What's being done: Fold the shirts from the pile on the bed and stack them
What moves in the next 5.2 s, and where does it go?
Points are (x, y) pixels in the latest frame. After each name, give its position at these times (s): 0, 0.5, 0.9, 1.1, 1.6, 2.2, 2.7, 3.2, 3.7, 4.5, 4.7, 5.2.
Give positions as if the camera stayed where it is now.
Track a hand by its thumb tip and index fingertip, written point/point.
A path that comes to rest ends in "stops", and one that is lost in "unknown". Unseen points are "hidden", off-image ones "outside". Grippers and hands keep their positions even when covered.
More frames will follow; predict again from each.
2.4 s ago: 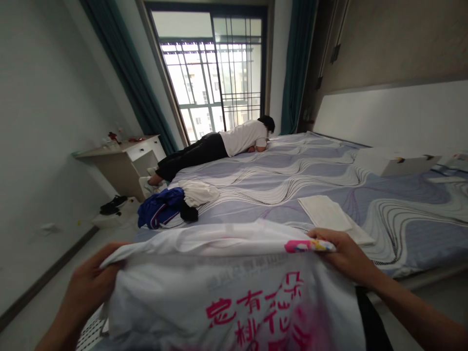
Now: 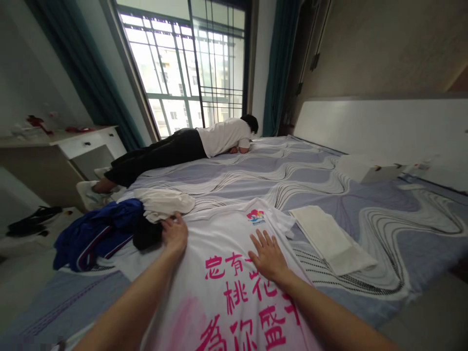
white and pink printed T-shirt: (238, 288) (237, 315) (249, 328) (251, 336) (240, 320) (228, 284) (228, 270) (227, 269) (237, 286) (240, 284) (241, 283) (244, 289)
right hand: (251, 254)/(252, 237) (279, 294)/(280, 270) (342, 299)/(335, 305) (354, 308)/(353, 311) (264, 301)/(261, 274) (242, 238)/(245, 223) (236, 215)/(240, 205) (239, 206)/(243, 197) (249, 232)/(252, 220) (291, 211)/(296, 209) (293, 210)/(296, 209) (270, 233)/(270, 228)

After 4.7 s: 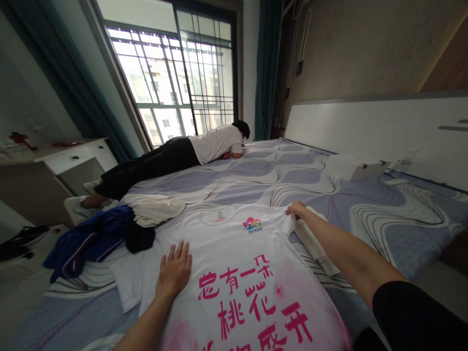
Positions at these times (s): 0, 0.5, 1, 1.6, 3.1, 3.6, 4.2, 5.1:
white and pink printed T-shirt: (238, 292) (240, 298) (241, 298) (238, 300) (243, 309) (238, 315) (237, 314) (239, 318)
left hand: (188, 257)/(187, 244) (188, 257)/(188, 244) (188, 258)/(188, 245) (188, 258)/(189, 245) (180, 257)/(176, 246) (145, 252)/(144, 249) (169, 281)/(174, 277) (170, 273)/(180, 263)
right hand: (285, 213)/(289, 212) (264, 238)/(264, 233) (259, 235)/(265, 233) (255, 212)/(260, 207) (256, 255)/(256, 238) (256, 254)/(256, 238) unknown

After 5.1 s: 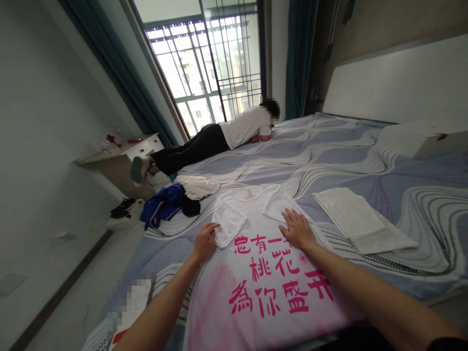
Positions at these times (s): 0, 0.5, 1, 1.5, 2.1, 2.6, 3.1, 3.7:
white and pink printed T-shirt: (265, 269) (264, 263) (267, 265) (267, 266) (267, 264) (262, 256) (263, 261) (268, 268)
left hand: (212, 230)/(218, 225) (217, 203)/(212, 203) (209, 251)/(207, 231) (208, 245)/(211, 238) (235, 224)/(237, 223) (229, 217)/(227, 208) (233, 206)/(223, 199) (214, 245)/(206, 234)
right hand: (282, 226)/(283, 213) (282, 225)/(282, 212) (293, 225)/(290, 211) (294, 225)/(291, 214) (289, 221)/(285, 220) (279, 208)/(281, 202) (264, 194)/(271, 185) (293, 224)/(298, 210)

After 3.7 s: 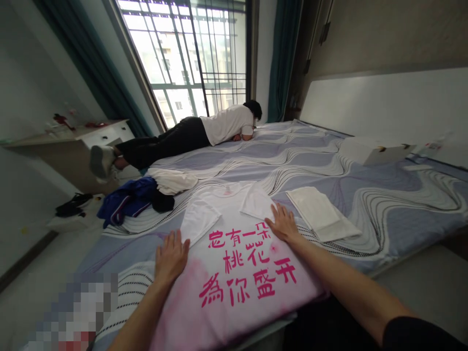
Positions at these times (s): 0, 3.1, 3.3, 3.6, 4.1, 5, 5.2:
white and pink printed T-shirt: (241, 261) (239, 306) (233, 298) (236, 264) (233, 252) (231, 247) (232, 247)
right hand: (267, 219)/(272, 206) (380, 263)/(371, 255) (335, 231)/(332, 232) (284, 212)/(289, 220) (276, 196)/(278, 200) (283, 210)/(283, 204) (293, 224)/(292, 218)

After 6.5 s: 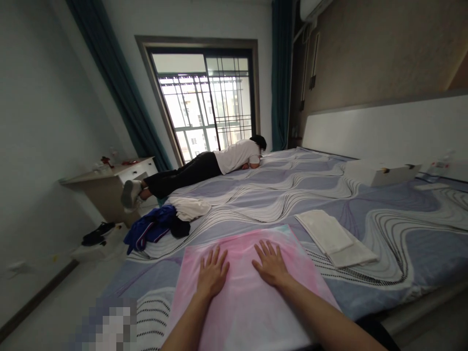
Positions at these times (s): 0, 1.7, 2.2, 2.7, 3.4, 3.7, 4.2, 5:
white and pink printed T-shirt: (245, 285) (248, 295) (250, 296) (251, 310) (252, 310) (250, 307) (252, 310) (245, 281)
left hand: (227, 264)/(226, 252) outside unknown
right hand: (253, 262)/(256, 246) (341, 326)/(328, 310) (350, 333)/(338, 322) (351, 344)/(341, 333) (358, 339)/(347, 326) (359, 336)/(348, 325) (352, 307)/(343, 299) (293, 241)/(295, 245)

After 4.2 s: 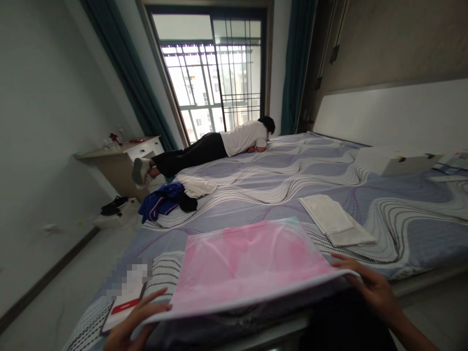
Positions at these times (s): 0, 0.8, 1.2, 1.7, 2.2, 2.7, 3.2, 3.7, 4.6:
white and pink printed T-shirt: (252, 271) (246, 251) (246, 250) (244, 246) (246, 248) stops
left hand: (158, 309)/(165, 296) (192, 236)/(191, 238) (193, 236)/(192, 239) (224, 234)/(224, 224) (208, 237)/(206, 228) (190, 248)/(185, 254) (188, 248)/(186, 256) (216, 240)/(214, 230) (188, 249)/(185, 255)
right hand: (343, 275)/(335, 269) (294, 220)/(295, 224) (292, 218)/(293, 221) (244, 236)/(248, 222) (273, 227)/(277, 216) (301, 229)/(301, 226) (298, 224)/(296, 214) (269, 231)/(270, 218) (306, 228)/(307, 227)

